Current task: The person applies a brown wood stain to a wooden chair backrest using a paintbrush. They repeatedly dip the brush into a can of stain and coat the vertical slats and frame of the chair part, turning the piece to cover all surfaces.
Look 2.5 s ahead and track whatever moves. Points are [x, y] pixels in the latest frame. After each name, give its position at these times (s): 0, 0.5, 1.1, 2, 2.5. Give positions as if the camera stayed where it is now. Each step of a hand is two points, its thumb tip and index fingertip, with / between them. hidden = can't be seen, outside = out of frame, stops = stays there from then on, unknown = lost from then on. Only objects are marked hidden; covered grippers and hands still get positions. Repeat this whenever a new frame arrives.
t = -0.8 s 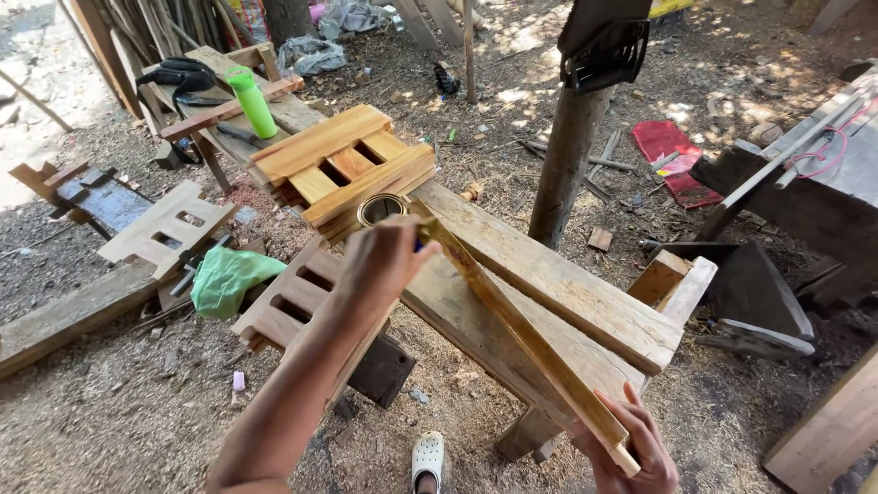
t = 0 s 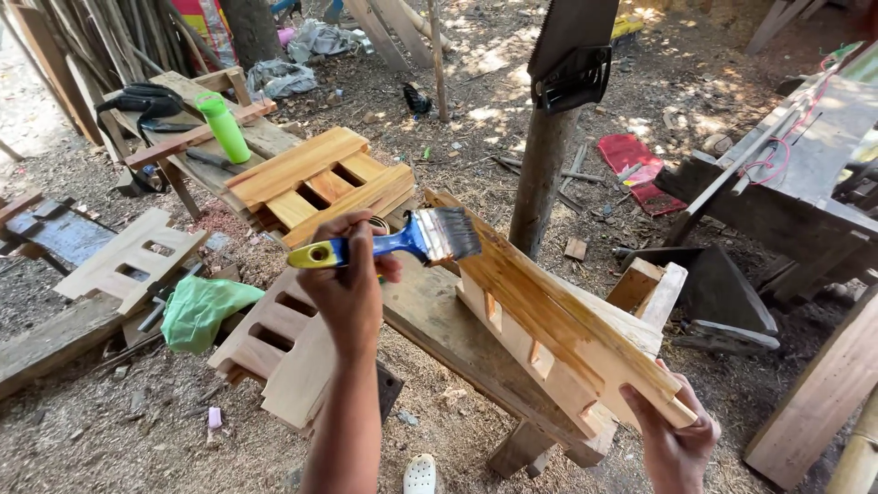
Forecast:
blue and yellow paintbrush: [391, 243] [444, 213] [415, 174] [533, 295] [299, 236]
partly stained wooden chair backrest: [549, 318] [554, 309] [550, 305] [558, 315] [549, 299]
left hand: [362, 225]/[367, 216] [413, 194]/[424, 200] [403, 150]/[410, 172] [526, 279]/[525, 311] [286, 228]/[290, 235]
right hand: [629, 386]/[655, 361] [643, 371]/[657, 356] [637, 361]/[655, 351] [638, 363]/[651, 344] [699, 344]/[678, 350]

